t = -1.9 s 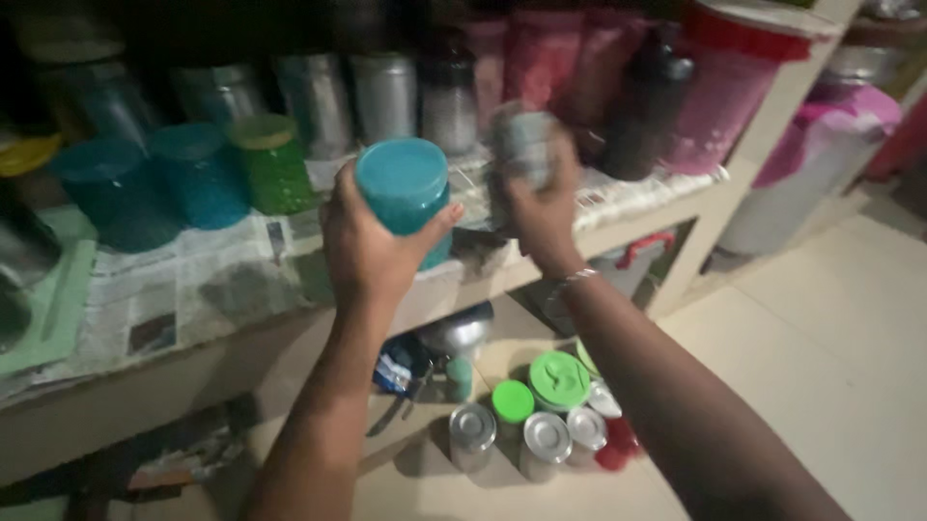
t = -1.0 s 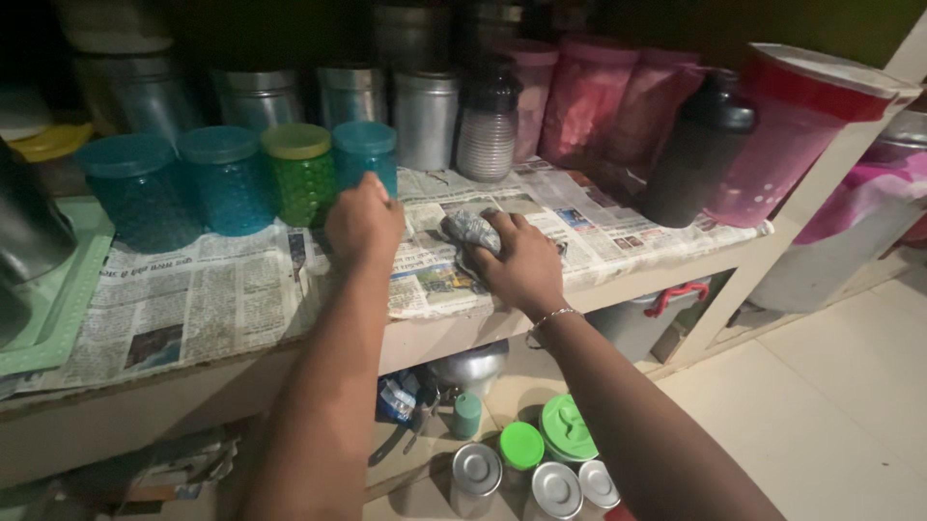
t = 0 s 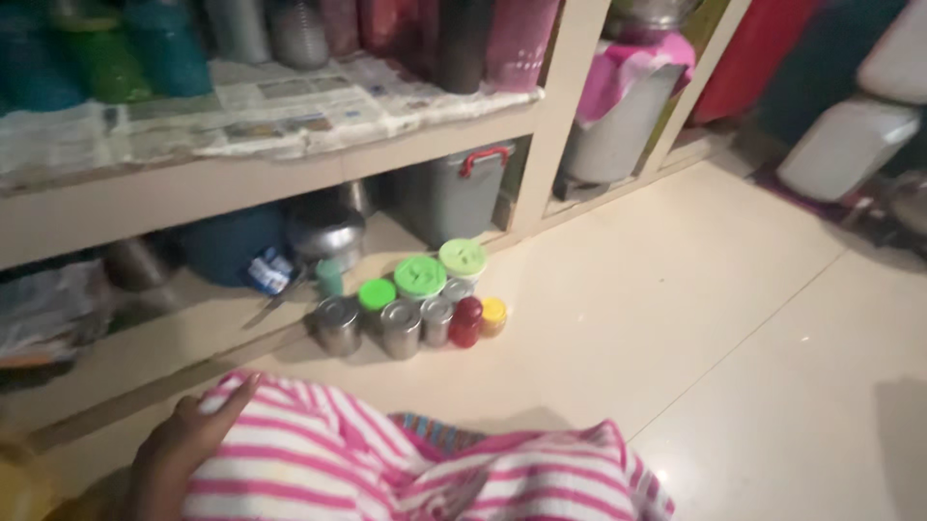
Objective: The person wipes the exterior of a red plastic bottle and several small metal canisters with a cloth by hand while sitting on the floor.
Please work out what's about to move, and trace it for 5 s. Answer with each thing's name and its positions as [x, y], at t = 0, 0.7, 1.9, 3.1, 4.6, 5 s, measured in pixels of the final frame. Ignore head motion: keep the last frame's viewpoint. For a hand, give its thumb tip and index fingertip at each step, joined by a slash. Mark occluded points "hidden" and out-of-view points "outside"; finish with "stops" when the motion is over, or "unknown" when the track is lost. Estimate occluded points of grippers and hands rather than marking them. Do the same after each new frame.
grey wiping cloth: [682, 446] outside hidden [642, 479] [674, 487] [678, 472]
red plastic bottle: [465, 321] [465, 321] [465, 321] [465, 321] hidden [599, 315]
pink and white striped towel: [413, 466] outside [544, 503] [596, 423] stops
left hand: [251, 387]/[196, 407] [206, 352]/[201, 382] [316, 273]/[270, 258] [503, 335]/[478, 313] [572, 338]/[567, 319] [580, 367]/[572, 341]

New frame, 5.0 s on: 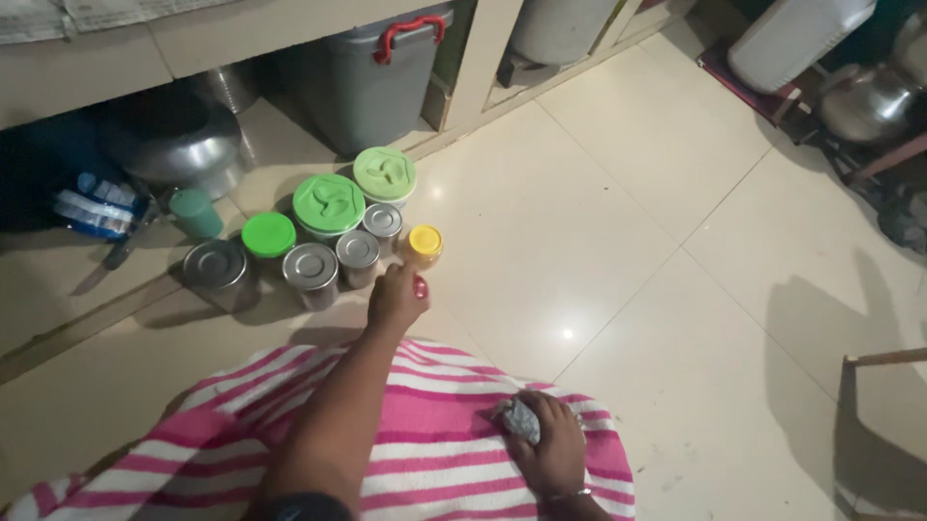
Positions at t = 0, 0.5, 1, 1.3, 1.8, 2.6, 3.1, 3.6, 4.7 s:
grey wiping cloth: [520, 420] [631, 452] [504, 481] [514, 460] [501, 455] [525, 461] [526, 442] [540, 450] [517, 431]
red plastic bottle: [420, 289] [505, 438] [480, 446] [480, 443] [489, 425] [476, 422] [497, 453] [489, 446] [497, 443]
left hand: [426, 302]/[417, 271] [498, 412]/[479, 402] [497, 445]/[487, 441] [505, 450]/[496, 438] [496, 424]/[483, 430] [494, 421]/[480, 426] [504, 434]/[494, 433] [495, 414]/[486, 414] [513, 470]/[509, 447]
right hand: [512, 433]/[523, 395] [655, 443]/[648, 422] [514, 452]/[516, 437] [525, 417]/[517, 433] [503, 458]/[517, 430] [478, 474]/[505, 424] [530, 396]/[528, 401] [554, 440]/[552, 401] [526, 454]/[526, 409]

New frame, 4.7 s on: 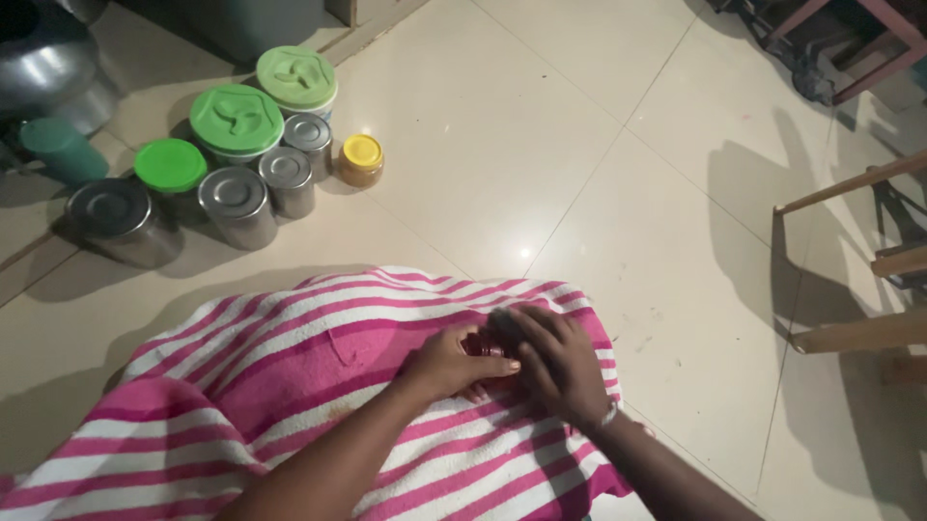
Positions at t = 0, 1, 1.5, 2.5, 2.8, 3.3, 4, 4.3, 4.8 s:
grey wiping cloth: [510, 330] [540, 347] [523, 345] [551, 337] [584, 330] [511, 354] [512, 357] [522, 363] [535, 366]
red plastic bottle: [490, 347] [505, 354] [492, 351] [511, 346] [520, 349] [479, 354] [482, 364] [491, 350] [501, 359]
left hand: [512, 367]/[500, 348] [524, 388]/[511, 323] [499, 331]/[486, 335] [523, 370]/[501, 321] [503, 320]/[489, 333] [509, 359]/[492, 351] [502, 325]/[494, 345] [519, 357]/[496, 339] [524, 383]/[504, 349]
right hand: [522, 350]/[516, 307] [512, 294]/[510, 314] [513, 378]/[529, 328] [568, 290]/[560, 311] [601, 300]/[579, 304] [504, 396]/[508, 320] [509, 401]/[510, 330] [517, 400]/[527, 316] [529, 410]/[515, 344]

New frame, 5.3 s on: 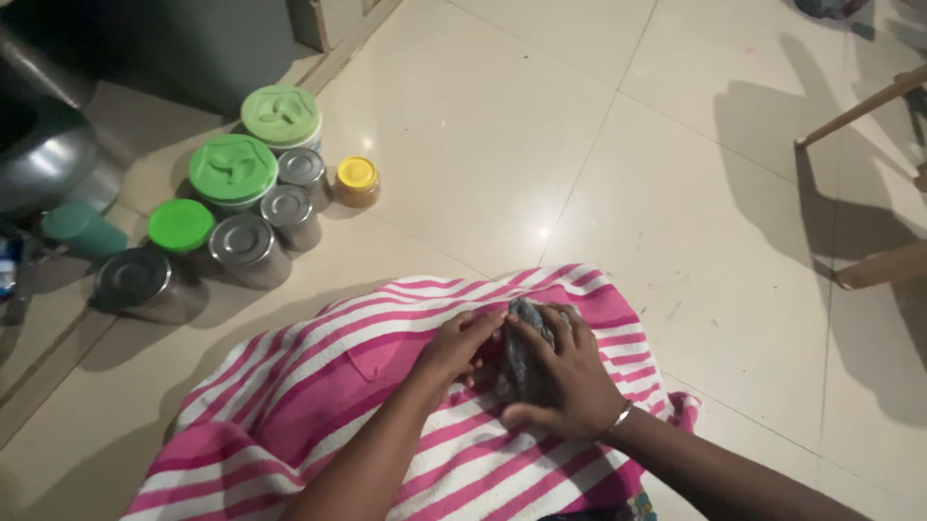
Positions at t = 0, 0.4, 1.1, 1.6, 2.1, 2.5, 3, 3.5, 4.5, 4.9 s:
grey wiping cloth: [527, 347] [527, 349] [532, 333] [549, 356] [570, 349] [530, 345] [547, 352] [516, 356] [517, 359] [533, 345]
red plastic bottle: [491, 352] [494, 344] [506, 348] [514, 350] [507, 337] [494, 336] [512, 355] [488, 337] [494, 365] [510, 357]
left hand: [501, 312]/[496, 332] [516, 342]/[499, 332] [505, 317]/[495, 333] [530, 372]/[511, 323] [514, 332]/[495, 319] [515, 344]/[494, 324] [526, 393]/[513, 327] [508, 352]/[501, 322] [510, 397]/[506, 336] [532, 387]/[508, 318]
right hand: [515, 410]/[517, 313] [534, 384]/[525, 306] [541, 384]/[516, 317] [540, 396]/[524, 317] [560, 354]/[546, 313] [524, 390]/[516, 308] [549, 393]/[521, 336] [520, 367]/[514, 324] [504, 349]/[516, 317] [517, 297]/[529, 306]

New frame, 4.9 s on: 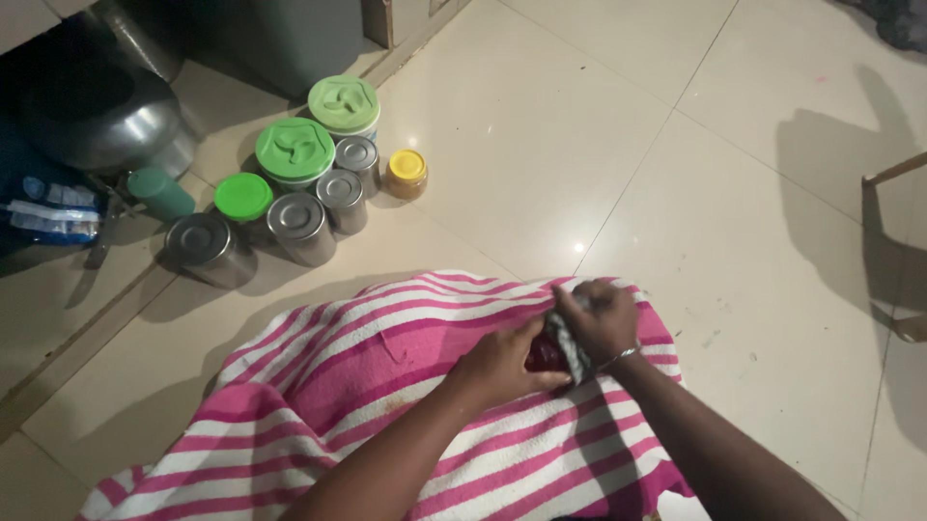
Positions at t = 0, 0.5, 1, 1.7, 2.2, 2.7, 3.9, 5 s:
grey wiping cloth: [568, 344] [587, 341] [561, 346] [595, 310] [573, 323] [648, 308] [561, 328] [590, 303]
red plastic bottle: [543, 353] [543, 336] [532, 347] [544, 323] [534, 327] [563, 299] [546, 362] [552, 337]
left hand: [564, 386]/[544, 314] [554, 355]/[547, 332] [547, 383]/[539, 323] [548, 331]/[545, 325] [555, 358]/[535, 318] [552, 333]/[531, 303] [544, 385]/[542, 335] [546, 359]/[546, 321]
right hand: [556, 295]/[567, 305] [579, 317]/[574, 299] [545, 333]/[552, 312] [612, 287]/[601, 268] [565, 290]/[572, 291] [666, 271]/[636, 275] [547, 302]/[562, 302] [566, 317]/[580, 281]

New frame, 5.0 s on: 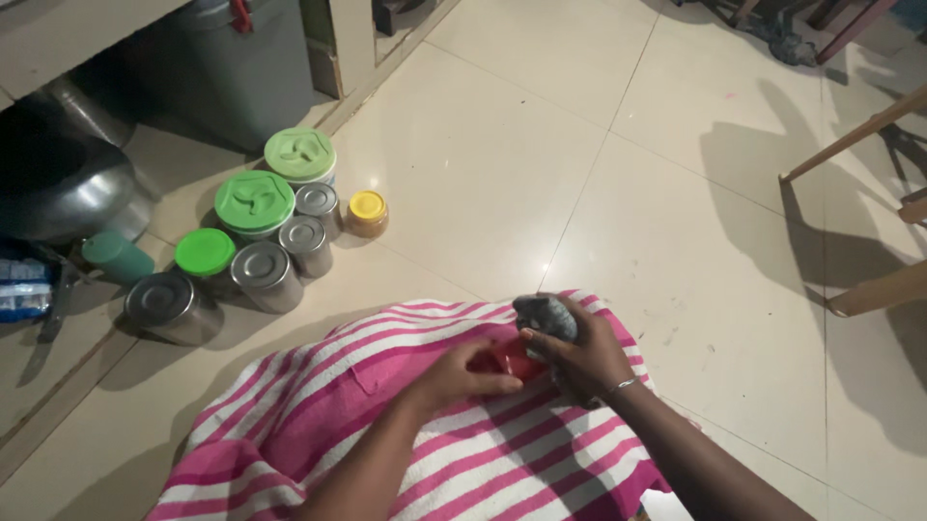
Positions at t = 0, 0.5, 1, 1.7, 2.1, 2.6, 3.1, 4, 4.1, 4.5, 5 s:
grey wiping cloth: [547, 321] [540, 291] [462, 312] [452, 342] [446, 307] [453, 342] [554, 327] [488, 338] [492, 323] [483, 373] [510, 312]
red plastic bottle: [516, 359] [494, 355] [462, 366] [465, 347] [471, 381] [458, 392] [461, 346] [473, 385] [475, 380] [479, 375] [487, 380]
left hand: [512, 380]/[510, 343] [513, 368]/[509, 335] [433, 302]/[477, 314] [426, 299]/[483, 314] [437, 307]/[475, 314] [423, 299]/[477, 313] [409, 300]/[470, 313] [464, 312]/[491, 342] [467, 321]/[486, 328] [469, 317]/[481, 325] [479, 323]/[499, 341]
right hand: [526, 337]/[536, 302] [517, 300]/[527, 269] [459, 305]/[473, 267] [450, 350]/[446, 301] [451, 302]/[450, 265] [457, 364]/[438, 314] [578, 282]/[561, 284] [504, 364]/[485, 333] [500, 342]/[488, 316] [491, 406]/[476, 374] [515, 319]/[506, 298]

